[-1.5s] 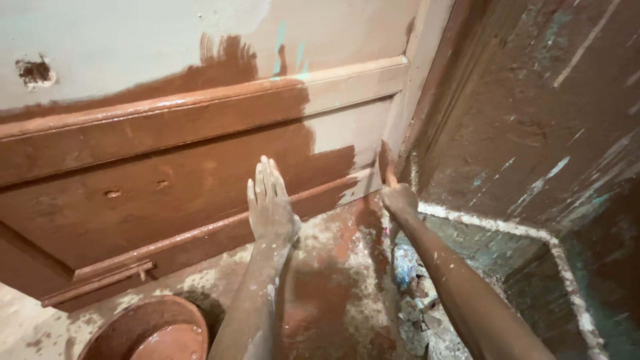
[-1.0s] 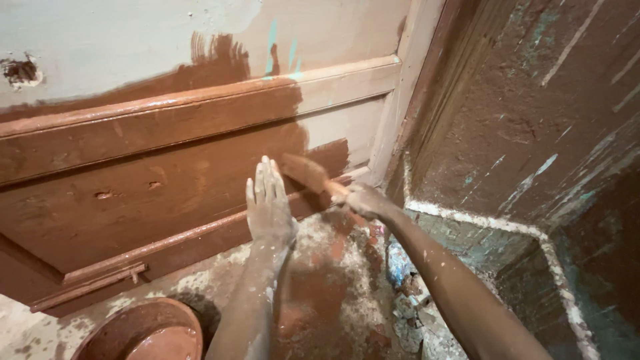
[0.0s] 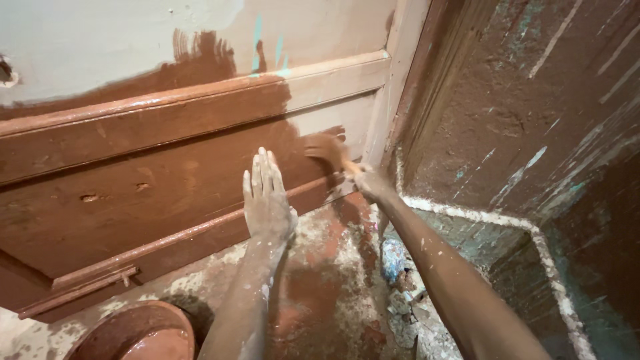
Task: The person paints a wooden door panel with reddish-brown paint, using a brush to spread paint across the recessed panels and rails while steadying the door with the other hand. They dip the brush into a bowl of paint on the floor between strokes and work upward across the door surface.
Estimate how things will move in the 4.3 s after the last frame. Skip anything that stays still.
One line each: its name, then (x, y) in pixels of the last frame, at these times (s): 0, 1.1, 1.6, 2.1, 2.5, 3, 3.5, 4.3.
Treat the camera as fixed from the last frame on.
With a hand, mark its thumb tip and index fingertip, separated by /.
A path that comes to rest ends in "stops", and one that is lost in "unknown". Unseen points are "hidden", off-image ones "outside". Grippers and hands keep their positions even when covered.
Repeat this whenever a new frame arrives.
paintbrush with wooden handle: (333, 153) (348, 146) (332, 145) (310, 151) (360, 136) (290, 156) (352, 134) (311, 155)
left hand: (283, 206)/(268, 152) (274, 207)/(258, 152) (278, 205)/(258, 150) (276, 201)/(259, 145) (281, 198)/(260, 141) (272, 197)/(249, 143) (272, 202)/(250, 146) (272, 215)/(255, 168)
right hand: (348, 167)/(348, 176) (351, 160)/(342, 166) (343, 158)/(337, 156) (330, 165)/(317, 154) (367, 146)/(363, 145) (321, 178)/(308, 157) (350, 155)/(350, 137) (341, 201)/(329, 175)

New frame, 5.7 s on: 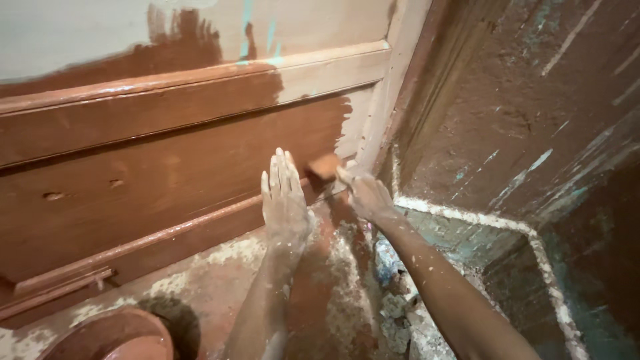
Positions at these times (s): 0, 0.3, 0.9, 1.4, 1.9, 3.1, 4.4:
paintbrush with wooden handle: (328, 167) (348, 122) (358, 136) (349, 185) (346, 146) (276, 151) (314, 95)
left hand: (298, 196)/(285, 151) (304, 209)/(288, 161) (317, 209)/(303, 162) (320, 206)/(299, 160) (316, 205)/(302, 159) (261, 173)/(219, 107) (263, 166)/(211, 96)
right hand: (351, 183)/(334, 163) (366, 167)/(365, 137) (375, 169)/(372, 146) (369, 202)/(358, 183) (371, 188)/(367, 163) (297, 174)/(289, 154) (332, 129)/(324, 108)

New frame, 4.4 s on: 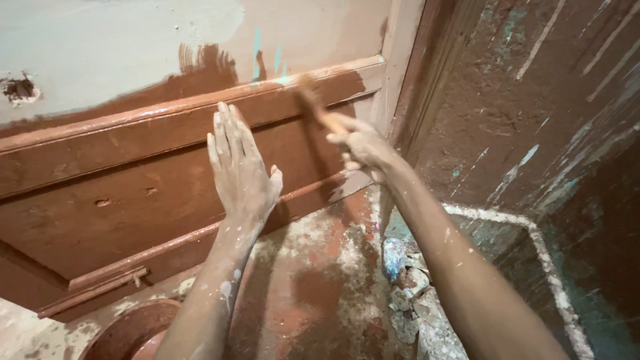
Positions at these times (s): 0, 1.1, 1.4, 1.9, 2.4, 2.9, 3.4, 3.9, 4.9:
paintbrush with wooden handle: (318, 108) (318, 142) (323, 86) (378, 113) (314, 99) (250, 119) (362, 81) (213, 115) (311, 110)
left hand: (276, 171)/(231, 113) (275, 164)/(228, 108) (271, 165)/(224, 110) (266, 162)/(215, 105) (256, 162)/(201, 101) (242, 166)/(183, 105) (237, 163)/(176, 103) (215, 168)/(145, 107) (228, 171)/(171, 113)
right hand: (335, 136)/(328, 118) (345, 147)/(345, 161) (357, 120)/(330, 126) (375, 125)/(368, 139) (341, 117)/(335, 115) (290, 134)/(280, 120) (367, 111)/(361, 95) (260, 137)/(245, 110) (349, 124)/(337, 114)

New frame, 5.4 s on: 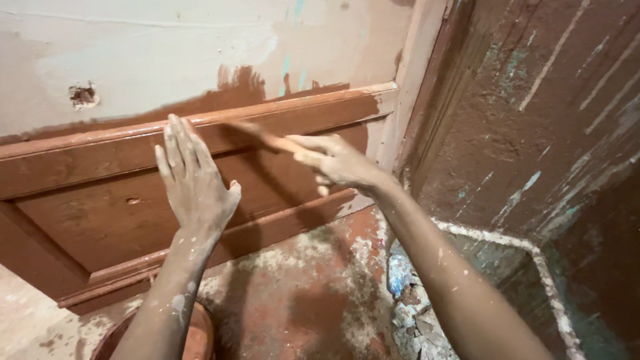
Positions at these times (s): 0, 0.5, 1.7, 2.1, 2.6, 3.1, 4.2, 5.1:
paintbrush with wooden handle: (265, 138) (386, 100) (200, 132) (45, 163) (74, 121) (76, 169) (192, 132) outside
left hand: (234, 183)/(182, 123) (232, 176)/(178, 120) (187, 210)/(123, 163) (106, 321)/(53, 262) outside (107, 351)/(58, 337) (55, 219)/outside outside
right hand: (298, 157)/(286, 137) (395, 124)/(381, 115) (194, 161)/(191, 155) (44, 203)/(61, 170) (119, 198)/(108, 146) (108, 214)/(93, 177) (165, 174)/(191, 155) outside

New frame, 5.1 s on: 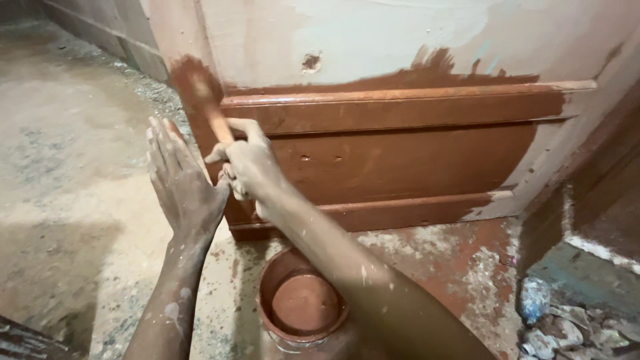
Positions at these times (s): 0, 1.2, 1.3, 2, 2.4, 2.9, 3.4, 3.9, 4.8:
paintbrush with wooden handle: (209, 103) (304, 88) (256, 95) (311, 116) (434, 133) (367, 149) (402, 185) (310, 309) (304, 294)
left hand: (229, 173)/(164, 123) (261, 168)/(209, 103) (258, 167)/(210, 99) (298, 171)/(255, 112) (314, 192)/(284, 137) (346, 214)/(341, 159) (329, 247)/(317, 212) (263, 274)/(260, 272) (294, 263)/(288, 241)
right hand: (222, 153)/(225, 124) (283, 126)/(298, 111) (261, 137)/(266, 116) (318, 156)/(318, 135) (412, 166)/(424, 153) (378, 193)/(377, 172) (438, 224)/(419, 205) (326, 307)/(316, 314) (314, 291)/(330, 296)

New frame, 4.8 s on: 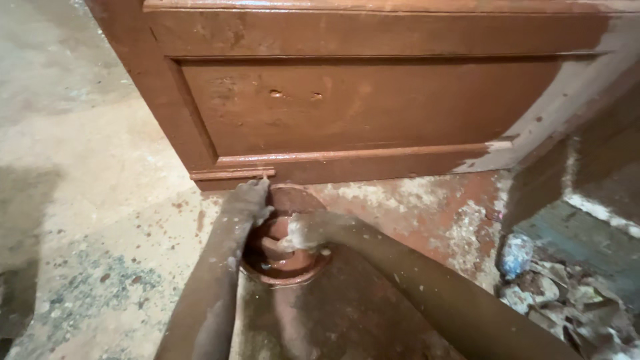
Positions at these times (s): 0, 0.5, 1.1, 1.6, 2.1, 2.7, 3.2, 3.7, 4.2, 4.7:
paintbrush with wooden handle: (277, 246) (288, 232) (279, 235) (296, 234) (319, 217) (358, 205) (338, 210) (342, 215) (453, 162) (483, 182)
left hand: (268, 211)/(262, 189) (248, 221)/(241, 204) (257, 209)/(256, 177) (254, 210)/(251, 192) (272, 186)/(256, 165) (273, 185)/(267, 157) (282, 213)/(277, 195) (288, 223)/(282, 207) (345, 222)/(345, 191) (435, 211)/(439, 170)
right hand: (288, 243)/(306, 249) (301, 227)/(315, 228) (298, 228)/(306, 225) (310, 223)/(327, 220) (351, 191)/(368, 186) (393, 186)/(426, 182) (369, 211)/(381, 187) (374, 198)/(372, 186) (471, 191)/(484, 183) (471, 191)/(471, 194)

